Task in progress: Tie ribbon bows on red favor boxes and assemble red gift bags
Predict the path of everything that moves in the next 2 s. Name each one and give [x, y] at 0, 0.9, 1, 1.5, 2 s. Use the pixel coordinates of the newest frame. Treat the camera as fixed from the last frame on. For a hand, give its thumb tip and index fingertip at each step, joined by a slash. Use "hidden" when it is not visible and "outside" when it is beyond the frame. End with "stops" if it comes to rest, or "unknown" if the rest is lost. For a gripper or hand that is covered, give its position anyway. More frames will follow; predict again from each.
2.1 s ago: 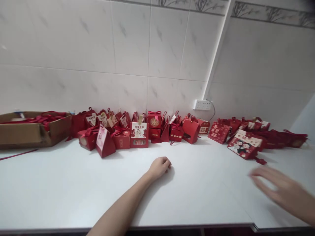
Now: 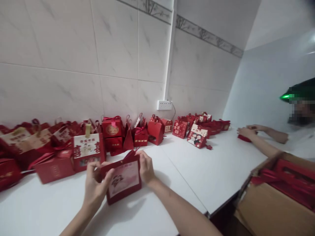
red gift bag with pink picture card: [123, 178] [125, 187] [125, 190] [121, 194] [121, 192]
left hand: [112, 168]/[104, 169] [124, 170]/[126, 166] [123, 168]/[126, 164] [119, 168]/[116, 168] [119, 169]/[124, 164]
right hand: [141, 153]/[133, 158] [128, 161]/[128, 164] [128, 163]/[127, 165] [126, 172]/[123, 165] [126, 170]/[125, 167]

